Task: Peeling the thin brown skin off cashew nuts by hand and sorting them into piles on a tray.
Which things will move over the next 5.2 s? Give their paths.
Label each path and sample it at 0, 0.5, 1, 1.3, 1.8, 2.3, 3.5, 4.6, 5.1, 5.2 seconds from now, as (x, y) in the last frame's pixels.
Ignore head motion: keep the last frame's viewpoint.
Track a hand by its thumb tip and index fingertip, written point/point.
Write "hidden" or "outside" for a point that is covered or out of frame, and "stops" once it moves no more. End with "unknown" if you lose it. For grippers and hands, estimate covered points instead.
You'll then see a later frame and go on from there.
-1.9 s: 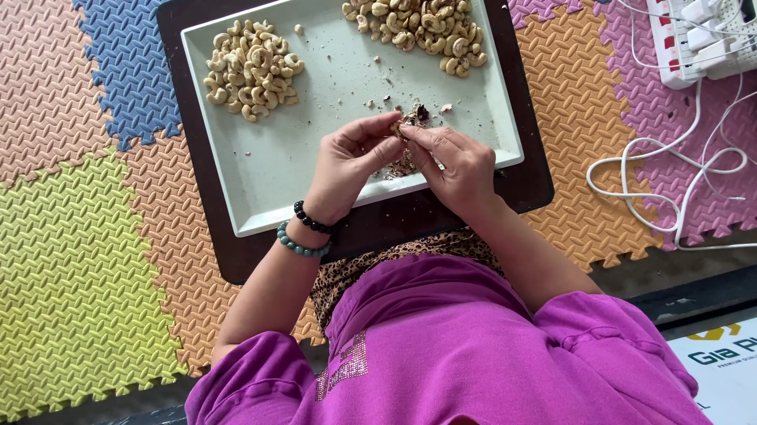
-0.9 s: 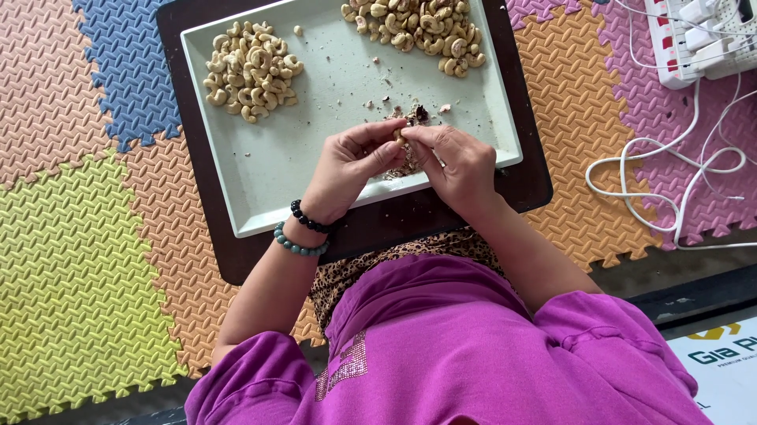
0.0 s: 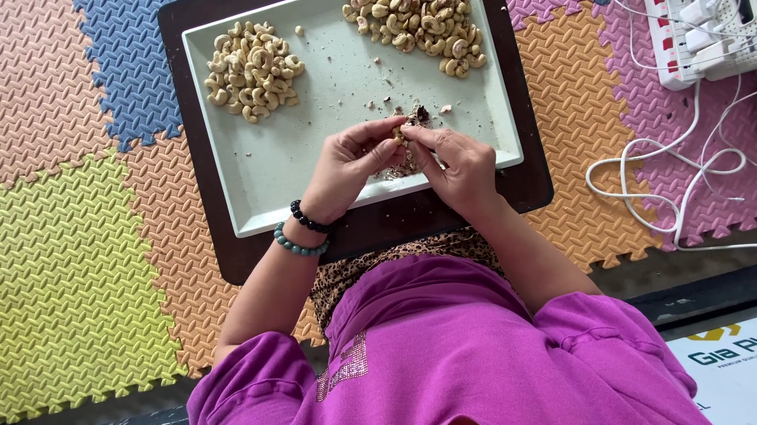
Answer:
left hand: (394, 141)/(397, 119) (395, 140)/(397, 118) (394, 138)/(397, 117) (397, 140)/(400, 119) (394, 139)/(401, 121) (397, 139)/(401, 120) (401, 143)/(395, 126) (402, 144)/(393, 134) stops

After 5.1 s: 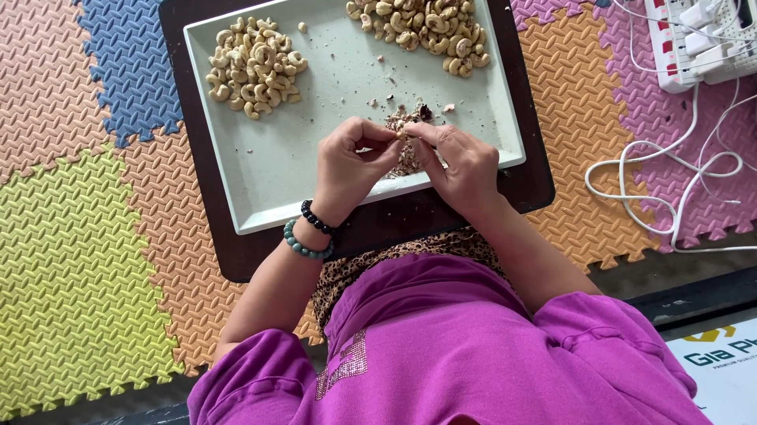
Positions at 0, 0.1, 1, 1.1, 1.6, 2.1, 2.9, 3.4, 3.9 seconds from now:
left hand: (398, 144)/(389, 135) (397, 143)/(388, 135) (403, 141)/(399, 114) (404, 144)/(397, 114) (405, 143)/(401, 121) (407, 145)/(394, 121) (403, 138)/(397, 113) (405, 143)/(399, 117) (404, 141)/(401, 123)

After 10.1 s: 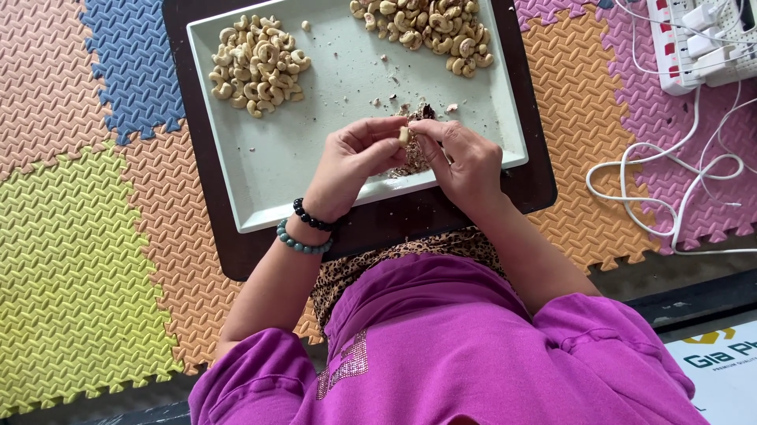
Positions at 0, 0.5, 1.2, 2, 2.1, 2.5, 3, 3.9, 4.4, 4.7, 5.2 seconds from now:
small black-handled peeling knife: (447, 155) (447, 155) (442, 158) (441, 158) (442, 156) (443, 158) (445, 158) (455, 141) (457, 143) (469, 140) (484, 142)
left hand: (397, 142)/(400, 119) (392, 138)/(400, 114) (398, 137)/(400, 121) (398, 139)/(399, 120) (399, 139)/(398, 120) (402, 140)/(401, 121) (383, 124)/(385, 131) (379, 157)/(380, 161) (407, 241)/(399, 218) (404, 234)/(406, 221) (384, 175)/(387, 168)
right hand: (419, 134)/(413, 126) (417, 135)/(413, 126) (413, 137)/(406, 129) (414, 137)/(406, 129) (414, 137)/(408, 128) (414, 137)/(408, 131) (419, 136)/(410, 128) (436, 125)/(429, 116) (437, 128)/(430, 119) (449, 121)/(444, 109) (454, 122)/(459, 105)

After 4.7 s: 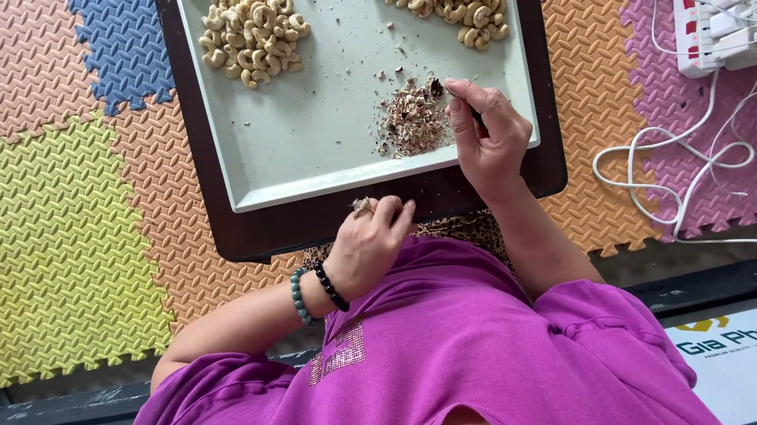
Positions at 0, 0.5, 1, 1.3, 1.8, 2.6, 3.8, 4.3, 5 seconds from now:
small black-handled peeling knife: (477, 118) (492, 120) (500, 201) hidden hidden (471, 159) (443, 110) stops
left hand: (407, 216)/(409, 203) (387, 155)/(390, 147) (398, 269)/(419, 269) (384, 208)/(415, 206) (372, 216)/(385, 216) (365, 40)/(386, 6) (385, 93)/(388, 75) (379, 90)/(389, 68) (377, 99)/(382, 86)
right hand: (456, 97)/(451, 84) (462, 98)/(467, 80) (469, 201)/(465, 185) (436, 219)/(438, 209) (400, 268)/(398, 258) (443, 147)/(452, 114) (405, 94)/(399, 76) (399, 100)/(394, 87) (404, 99)/(402, 83)

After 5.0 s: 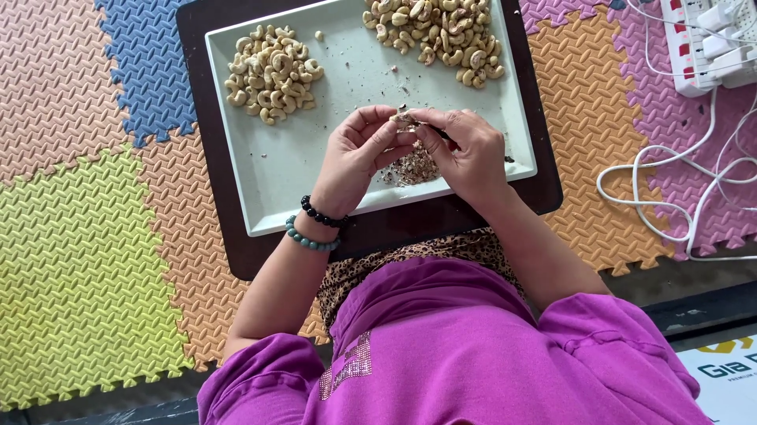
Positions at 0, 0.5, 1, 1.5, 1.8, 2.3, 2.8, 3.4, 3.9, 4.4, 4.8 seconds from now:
left hand: (388, 126)/(392, 113) (403, 138)/(397, 105) stops

